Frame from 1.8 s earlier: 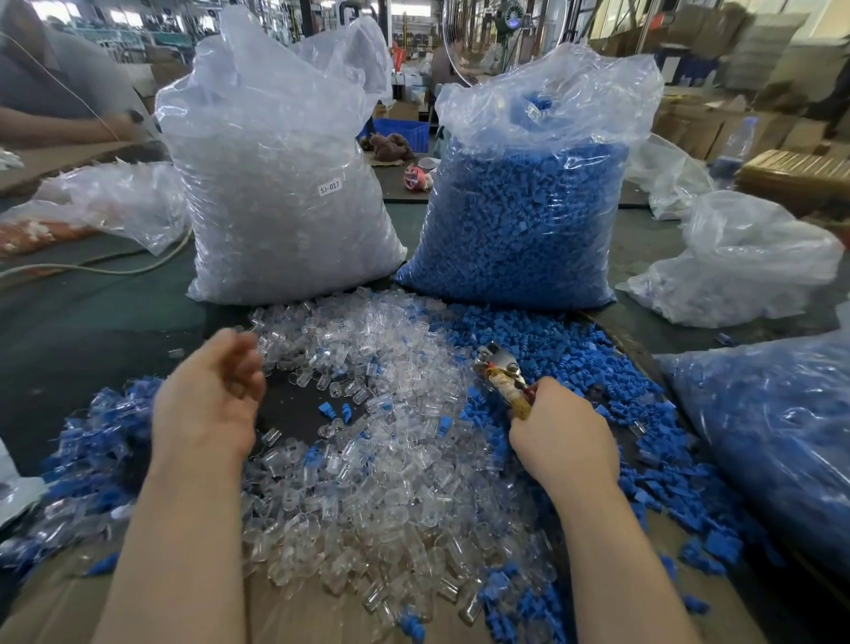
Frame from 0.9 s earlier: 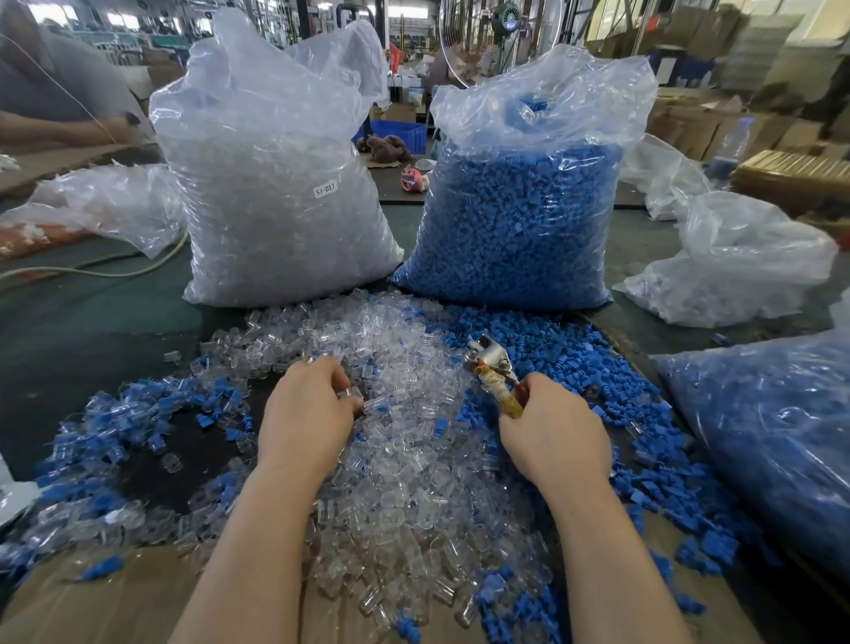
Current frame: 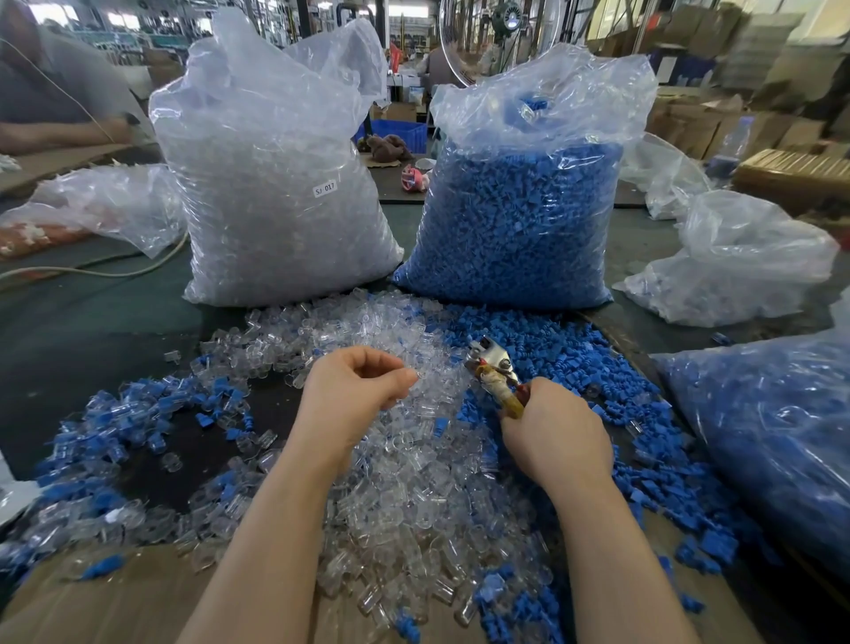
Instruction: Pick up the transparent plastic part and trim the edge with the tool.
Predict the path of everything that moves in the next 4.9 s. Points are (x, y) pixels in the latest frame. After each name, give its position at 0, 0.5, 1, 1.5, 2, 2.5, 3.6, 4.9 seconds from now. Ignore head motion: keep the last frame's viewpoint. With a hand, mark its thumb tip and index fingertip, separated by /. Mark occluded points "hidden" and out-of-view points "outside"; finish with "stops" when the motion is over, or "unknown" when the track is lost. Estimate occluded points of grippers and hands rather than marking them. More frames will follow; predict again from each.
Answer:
metal pliers with taped handle: (497, 377) (504, 332) (493, 336) (494, 327) (507, 321) (499, 324) (488, 326) (460, 370)
small transparent plastic part with blue insert: (409, 370) (448, 371) (467, 374) (461, 370) (452, 357) (463, 350) (459, 355) (426, 340)
left hand: (413, 375)/(401, 372) (449, 384)/(454, 365) (475, 388)/(461, 380) (462, 374)/(455, 376) (450, 363)/(446, 360) (462, 360)/(456, 353) (451, 353)/(451, 352) (416, 345)/(421, 345)
right hand: (503, 407)/(522, 408) (484, 370)/(477, 359) (472, 378)/(469, 377) (465, 365)/(467, 370) (468, 352)/(477, 362) (468, 347)/(479, 357) (460, 355)/(462, 368) (466, 415)/(465, 412)

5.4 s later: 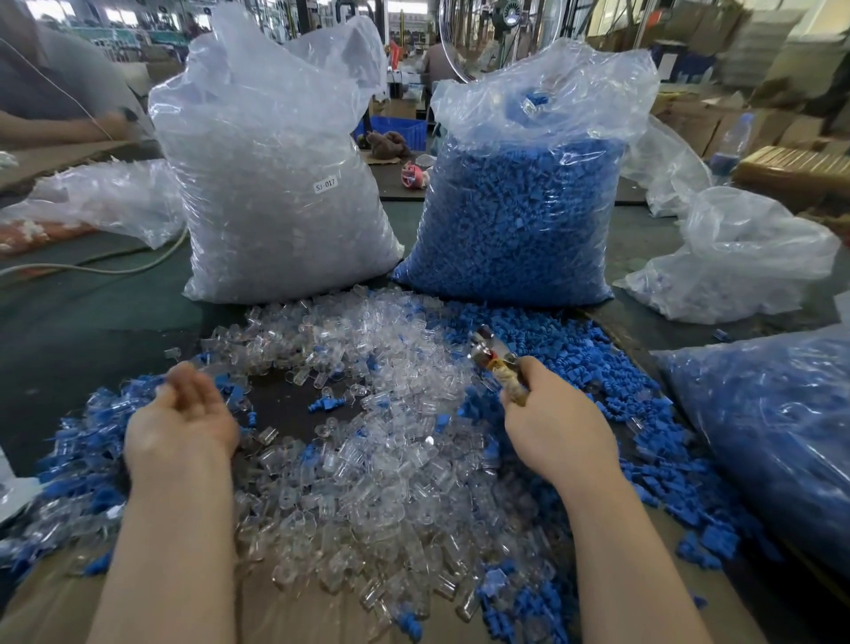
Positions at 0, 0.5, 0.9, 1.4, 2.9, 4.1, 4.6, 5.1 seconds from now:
metal pliers with taped handle: (499, 365) (508, 377) (500, 376) (498, 378) (506, 342) (515, 332) (513, 329) (510, 325)
small transparent plastic part with blue insert: hidden hidden hidden hidden hidden (442, 352) (455, 351) (461, 349)
right hand: (509, 383)/(507, 373) (524, 405)/(540, 400) (521, 405)/(527, 401) (515, 403)/(521, 404) (477, 376)/(495, 373) (479, 356)/(493, 367) (481, 351)/(490, 362) (476, 342)/(491, 355)

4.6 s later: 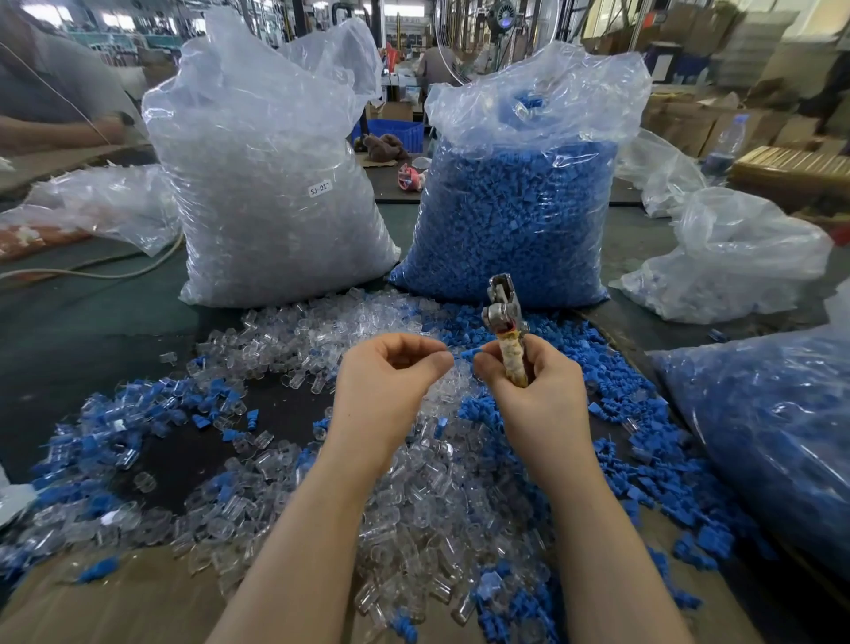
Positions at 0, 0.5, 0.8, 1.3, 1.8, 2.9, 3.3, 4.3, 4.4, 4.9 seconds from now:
metal pliers with taped handle: (507, 331) (505, 327) (502, 329) (497, 330) (494, 332) (470, 355) (469, 363) (486, 338) (484, 336) (478, 336)
small transparent plastic part with blue insert: (450, 353) (456, 351) (466, 348) (465, 349) (463, 352) (456, 380) (457, 387) (462, 364) (461, 363) (457, 360)
left hand: (450, 357)/(446, 353) (452, 356)/(448, 351) (462, 356)/(458, 349) (463, 357)/(460, 350) (462, 359)/(458, 352) (445, 386)/(456, 375) (449, 392)/(459, 383) (461, 366)/(457, 359) (458, 365)/(455, 359) (453, 363)/(453, 358)
right hand: (476, 353)/(485, 364) (471, 344)/(486, 358) (468, 344)/(481, 358) (468, 348)/(480, 362) (467, 352)/(476, 363) (459, 380)/(477, 396) (461, 390)/(481, 404) (466, 368)/(471, 376) stops

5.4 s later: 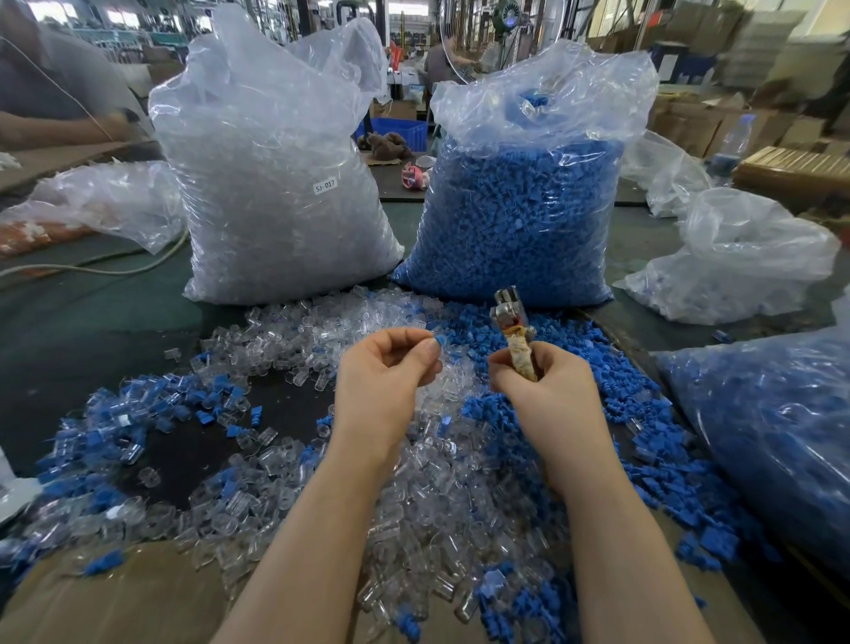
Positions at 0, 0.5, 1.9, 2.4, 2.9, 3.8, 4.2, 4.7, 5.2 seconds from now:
metal pliers with taped handle: (515, 333) (472, 353) (458, 361) (533, 365) (531, 381) (522, 383) (520, 384) (519, 370) (510, 386)
small transparent plastic part with blue insert: hidden hidden hidden hidden hidden hidden (395, 350) (420, 353) (433, 358)
left hand: (433, 346)/(433, 341) (415, 334)/(418, 328) (415, 338)/(422, 334) unknown
right hand: (490, 360)/(494, 370) (454, 382)/(464, 385) (461, 396)/(459, 395) (534, 395)/(551, 394) (537, 413)/(555, 404) (532, 414)/(545, 412) (529, 417)/(542, 418) (529, 392)/(540, 401) (518, 415)/(531, 420)

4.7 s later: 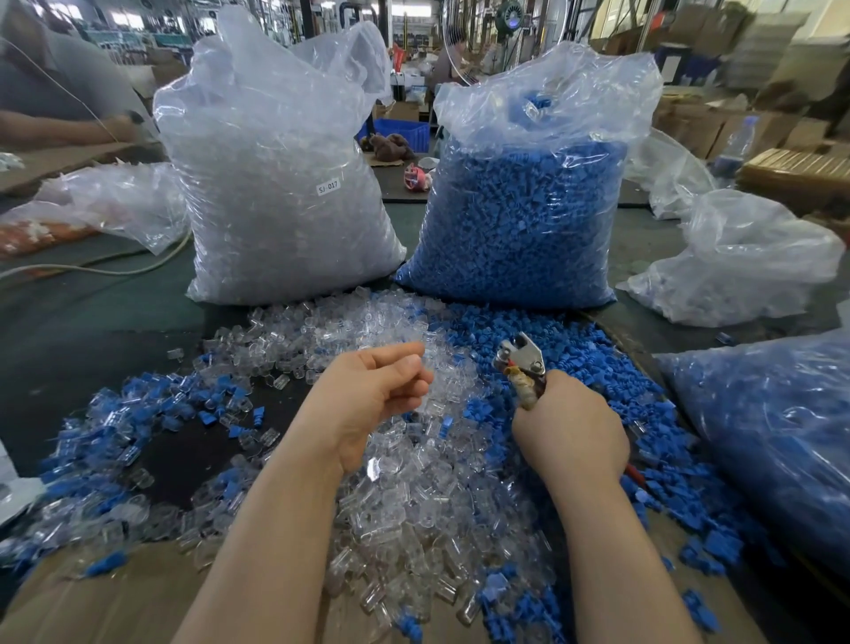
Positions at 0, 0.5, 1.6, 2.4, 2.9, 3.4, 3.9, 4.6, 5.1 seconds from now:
metal pliers with taped handle: (522, 372) (512, 388) (508, 325) (523, 325) (504, 322) (481, 349) (472, 356) (471, 360) (493, 350)
small transparent plastic part with blue insert: (422, 355) (436, 360) (460, 348) (480, 338) (467, 335) (438, 326) (443, 334) (443, 336) (412, 324)
left hand: (415, 365)/(426, 350) (436, 365)/(426, 362) (455, 353)/(453, 348) (480, 350)/(476, 337) (467, 341)/(461, 334) (434, 331)/(435, 327) (440, 339)/(442, 336) (439, 341)/(441, 338) (413, 334)/(410, 327)
right hand: (531, 394)/(542, 403) (520, 417)/(534, 422) (476, 344)/(476, 350) (488, 340)/(490, 344) (475, 345)/(474, 353) (463, 385)/(463, 379) (462, 395)/(460, 388) (470, 404)/(466, 398) (486, 384)/(489, 386)

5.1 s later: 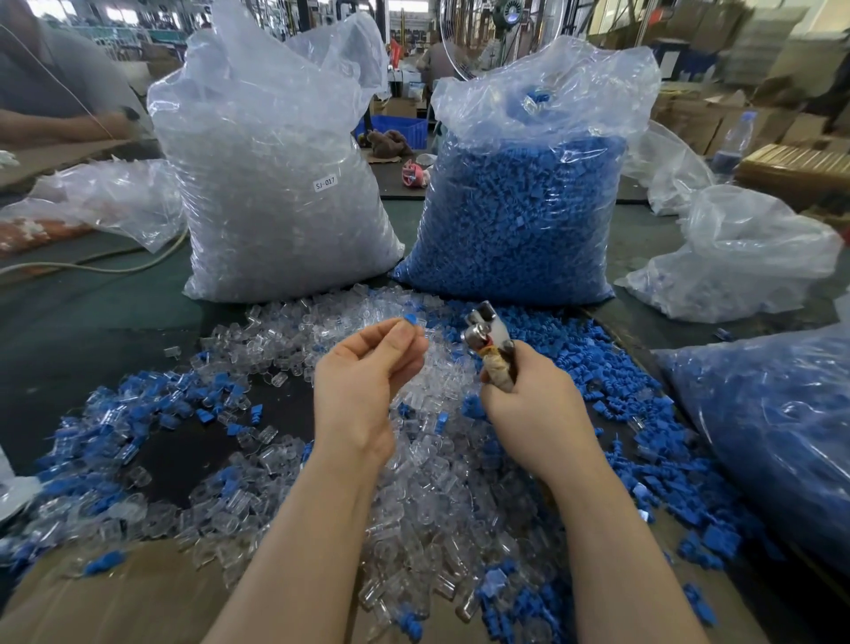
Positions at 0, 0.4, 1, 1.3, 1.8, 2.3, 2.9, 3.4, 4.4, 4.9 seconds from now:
metal pliers with taped handle: (491, 347) (519, 372) (521, 382) (519, 381) (519, 367) (519, 349) (509, 340) (515, 326) (501, 326) (492, 346)
small transparent plastic part with blue insert: hidden hidden hidden hidden hidden (410, 346) (436, 356) (451, 349) (463, 342) (446, 332)
right hand: (485, 381)/(488, 382) (524, 399)/(533, 401) (526, 411)/(543, 415) (525, 415)/(540, 416) (516, 392)/(538, 399) (526, 368)/(533, 381) (500, 364)/(506, 368) (477, 340)/(487, 352) (473, 346)/(472, 356) (472, 377)/(474, 370)

